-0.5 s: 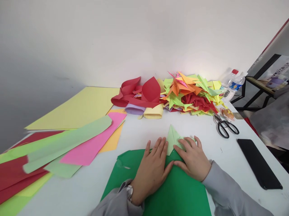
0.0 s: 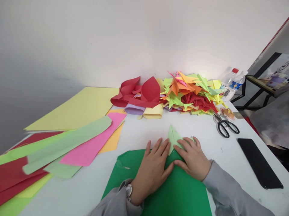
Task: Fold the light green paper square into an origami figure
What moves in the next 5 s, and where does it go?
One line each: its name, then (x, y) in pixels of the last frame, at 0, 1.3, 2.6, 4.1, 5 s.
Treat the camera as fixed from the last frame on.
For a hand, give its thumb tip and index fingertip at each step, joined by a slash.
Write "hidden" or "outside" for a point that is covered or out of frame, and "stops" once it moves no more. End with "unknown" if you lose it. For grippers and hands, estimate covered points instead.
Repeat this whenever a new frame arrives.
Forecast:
light green folded origami paper: (173, 140) (172, 141) (172, 140) (174, 132) (174, 133)
left hand: (174, 161)/(173, 144) (167, 167)/(172, 156) (169, 165)/(169, 156) (173, 152)/(173, 139) (171, 150)/(170, 136)
right hand: (174, 161)/(173, 147) (176, 159)/(172, 147) (175, 159)/(172, 147) (173, 147)/(172, 139) (174, 144)/(173, 140)

